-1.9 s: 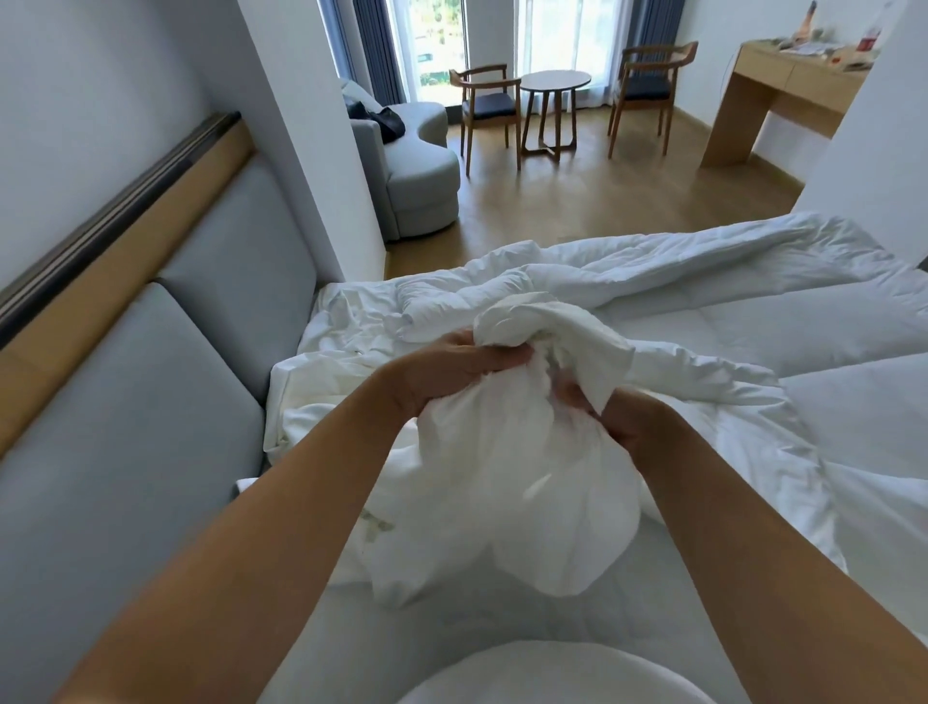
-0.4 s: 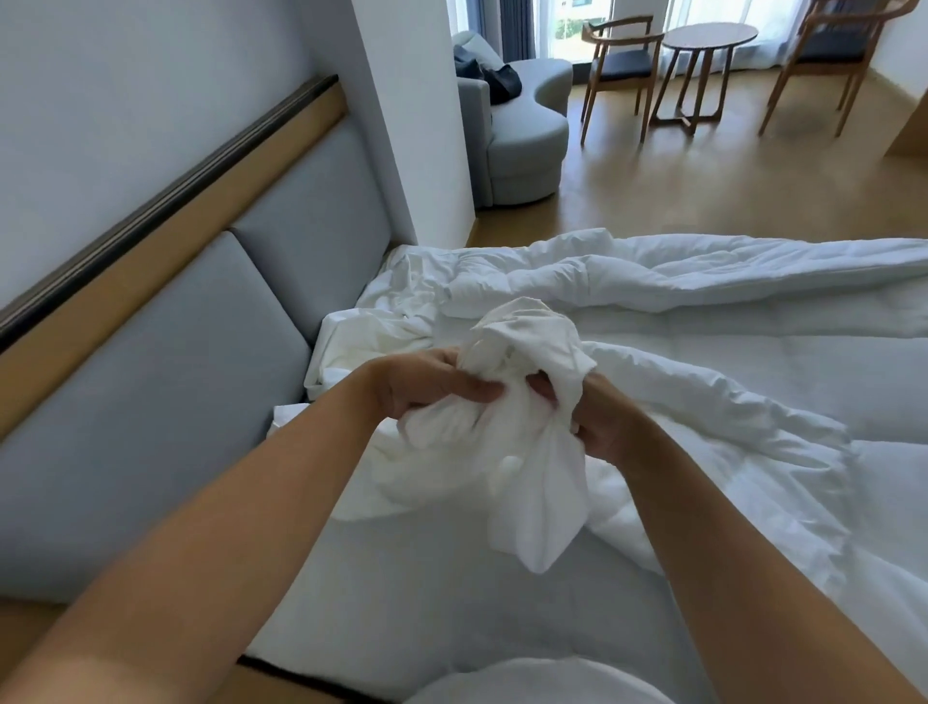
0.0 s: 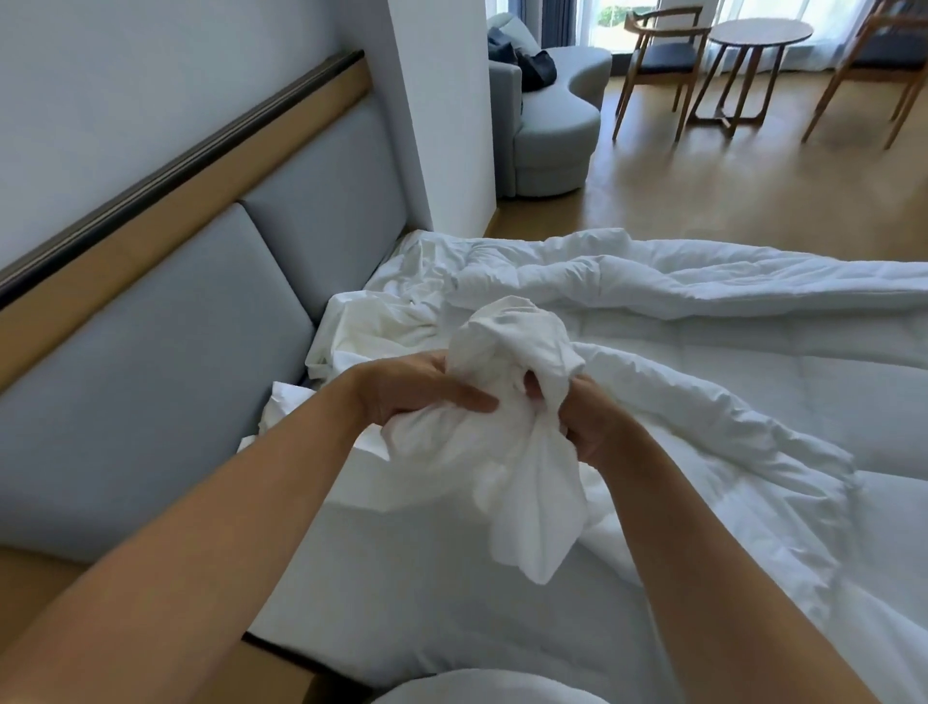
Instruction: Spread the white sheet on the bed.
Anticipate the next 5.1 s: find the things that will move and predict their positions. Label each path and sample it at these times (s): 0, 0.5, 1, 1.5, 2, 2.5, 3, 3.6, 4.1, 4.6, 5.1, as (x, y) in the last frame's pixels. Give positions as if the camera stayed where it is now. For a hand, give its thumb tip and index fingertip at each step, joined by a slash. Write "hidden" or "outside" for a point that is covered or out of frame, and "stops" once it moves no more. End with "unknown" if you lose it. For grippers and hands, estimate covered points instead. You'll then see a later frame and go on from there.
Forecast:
white sheet: (500, 428) (423, 429) (401, 448) (390, 433) (403, 438) (398, 445) (384, 432) (379, 440) (375, 447) (376, 439) (371, 453)
left hand: (496, 402)/(510, 388) (428, 371)/(447, 367) (431, 385)/(445, 388) (412, 367)/(425, 370) (388, 429)/(412, 422) (402, 430)/(426, 419) (399, 382)/(416, 384) (389, 405)/(426, 389) (392, 408)/(426, 391) (382, 413)/(421, 403) (375, 424)/(400, 424)
right hand: (510, 384)/(494, 378) (436, 410)/(428, 395) (408, 424)/(421, 404) (402, 404)/(406, 398) (438, 380)/(441, 378) (424, 414)/(425, 395) (409, 429)/(422, 408) (384, 437)/(398, 411) (400, 422)/(404, 407) (396, 414)/(414, 398) (407, 432)/(404, 413)

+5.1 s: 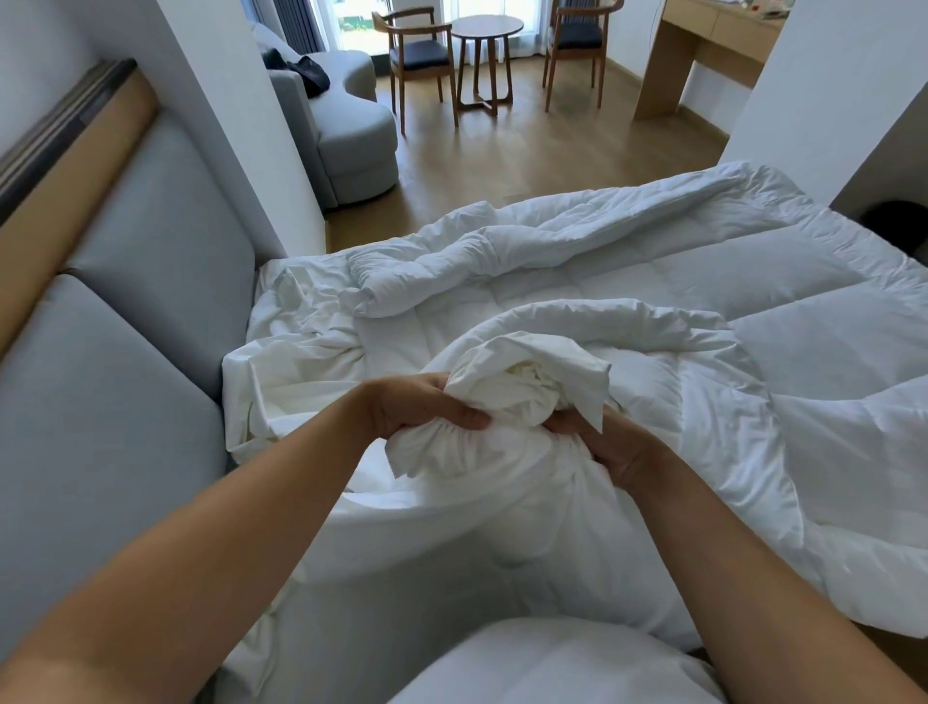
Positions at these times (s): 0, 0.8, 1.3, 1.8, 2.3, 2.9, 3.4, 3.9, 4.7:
white sheet: (500, 457) (495, 455) (476, 459) (453, 504) (503, 558) (573, 555) (576, 517) (555, 468) (530, 447)
left hand: (483, 428)/(509, 415) (531, 402)/(524, 397) (389, 541)/(388, 545) (450, 549)/(433, 546) (481, 644)/(474, 616) (552, 537)/(491, 470) (627, 418)/(589, 458) (535, 443)/(549, 442) (524, 396)/(548, 387)
right hand: (534, 415)/(520, 399) (518, 425)/(504, 418) (501, 417)/(486, 424) (473, 498)/(465, 488) (531, 544)/(510, 514) (594, 542)/(559, 519) (622, 491)/(624, 499) (598, 410)/(575, 400) (563, 415)/(541, 397)

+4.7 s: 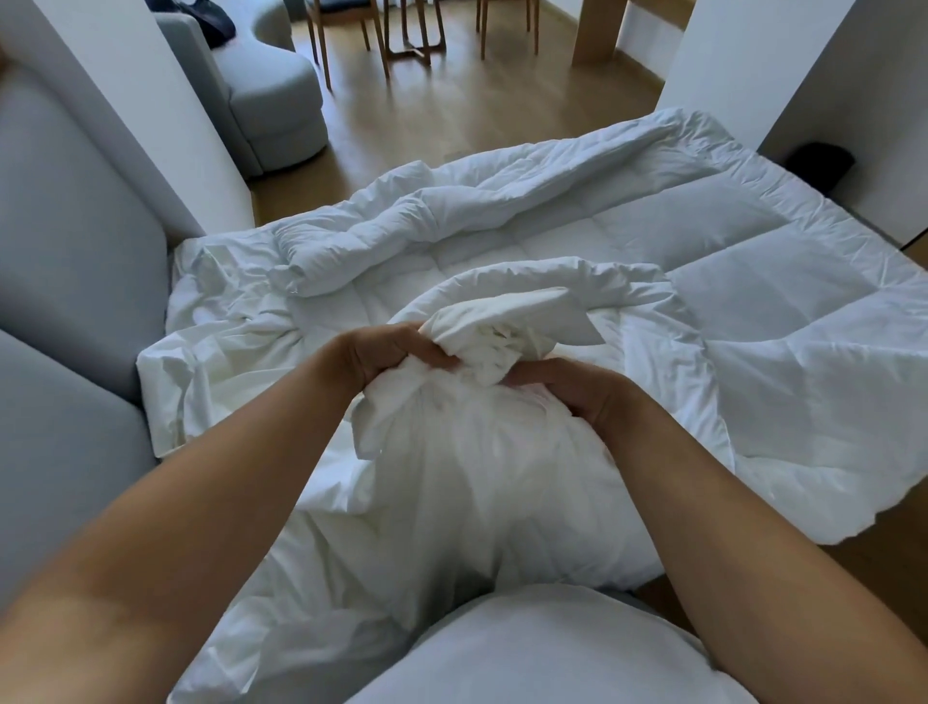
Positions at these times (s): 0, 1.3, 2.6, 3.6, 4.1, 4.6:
white sheet: (464, 428) (459, 459) (444, 431) (437, 446) (432, 425) (434, 434)
left hand: (454, 375)/(480, 363) (473, 437)/(495, 413) (457, 363)/(472, 349) (430, 431)/(455, 408) (442, 351)/(449, 338) (433, 405)/(456, 384)
right hand: (494, 393)/(472, 374) (501, 392)/(487, 382) (476, 421)/(460, 400) (461, 377)/(449, 370) (457, 398)/(448, 368) (477, 382)/(464, 373)

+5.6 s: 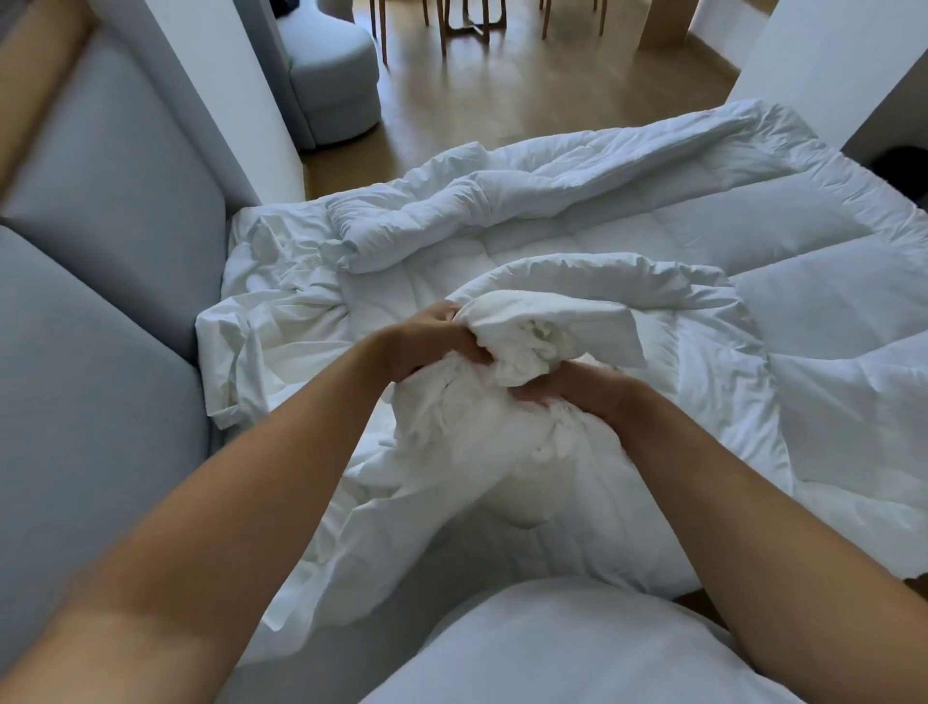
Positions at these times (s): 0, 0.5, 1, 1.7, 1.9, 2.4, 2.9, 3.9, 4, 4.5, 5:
white sheet: (471, 421) (473, 499) (469, 451) (466, 433) (467, 430) (466, 460) (463, 442) (448, 452) (458, 452) (463, 399) (485, 412)
left hand: (488, 369)/(506, 346) (475, 494)/(509, 458) (482, 417)/(497, 384) (451, 356)/(480, 358) (452, 379)/(479, 370) (466, 443)/(487, 416) (462, 366)/(483, 372) (463, 380)/(484, 375) (461, 425)/(484, 404) (477, 286)/(491, 283) (480, 380)/(507, 353)
right hand: (500, 384)/(492, 375) (517, 432)/(508, 434) (508, 425)/(496, 403) (494, 432)/(475, 401) (486, 414)/(475, 379) (488, 382)/(487, 381) (496, 449)/(476, 419) (488, 445)/(475, 416) (507, 417)/(491, 394) (493, 383)/(487, 351) (526, 317)/(513, 310)

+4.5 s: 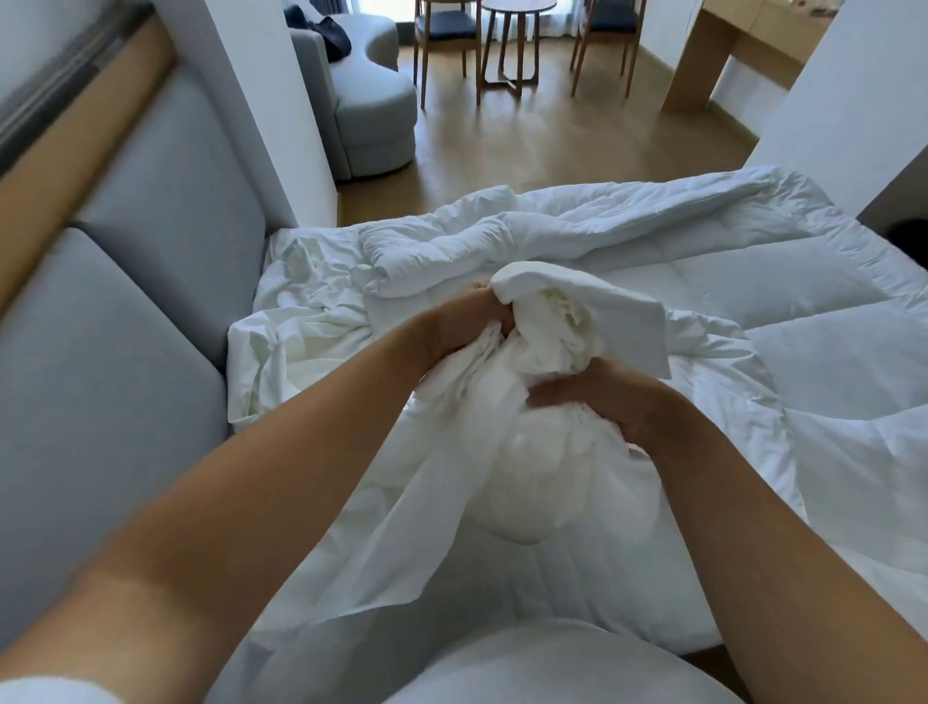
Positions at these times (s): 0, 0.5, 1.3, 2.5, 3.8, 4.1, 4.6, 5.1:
white sheet: (493, 421) (512, 436) (514, 438) (497, 422) (518, 412) (509, 411) (505, 412) (507, 427)
left hand: (515, 317)/(527, 316) (509, 405)/(536, 382) (498, 402)/(529, 383) (517, 336)/(539, 328) (530, 342)/(562, 335) (524, 342)/(550, 337) (509, 380)/(538, 368) (510, 408)/(533, 391)
right hand: (524, 408)/(519, 378) (557, 349)/(545, 342) (561, 365)/(551, 346) (532, 383)/(527, 350) (544, 391)/(535, 361) (540, 375)/(533, 346) (534, 352)/(528, 353) (542, 359)/(534, 350)

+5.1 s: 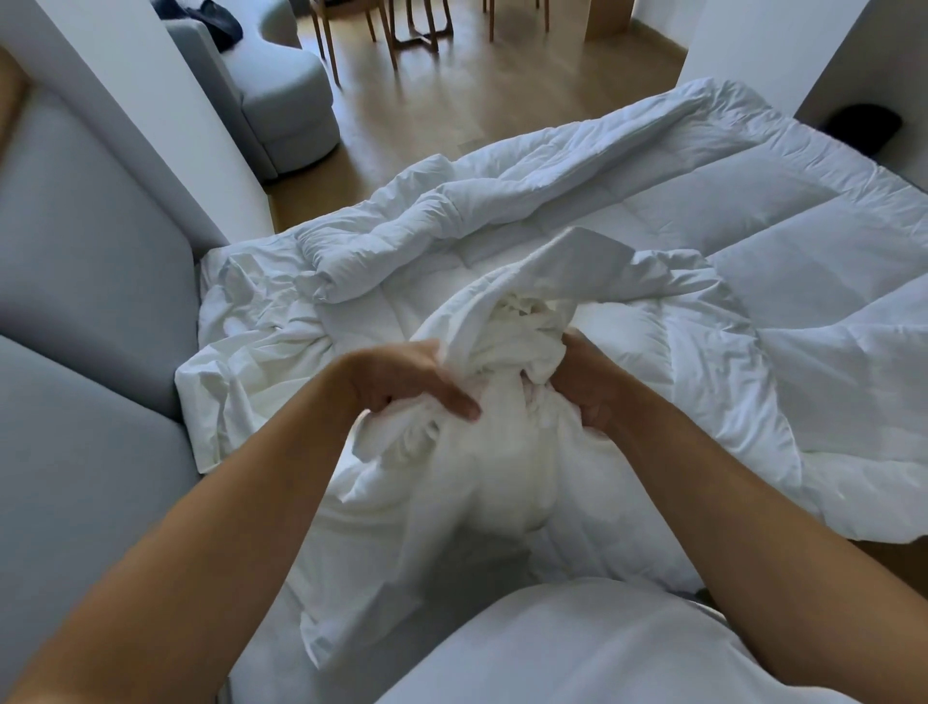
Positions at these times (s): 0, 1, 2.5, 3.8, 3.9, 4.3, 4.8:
white sheet: (478, 435) (473, 440) (472, 420) (529, 433) (529, 443) (519, 397) (507, 436)
left hand: (477, 417)/(499, 389) (477, 426)/(491, 394) (460, 350)/(481, 340) (521, 399)/(525, 386) (527, 435)/(539, 409) (473, 327)/(502, 304) (517, 430)/(545, 398)
right hand: (502, 354)/(491, 345) (496, 361)/(484, 354) (502, 369)/(486, 349) (527, 363)/(495, 362) (514, 348)/(491, 355) (546, 378)/(509, 362) (509, 349)/(490, 340)

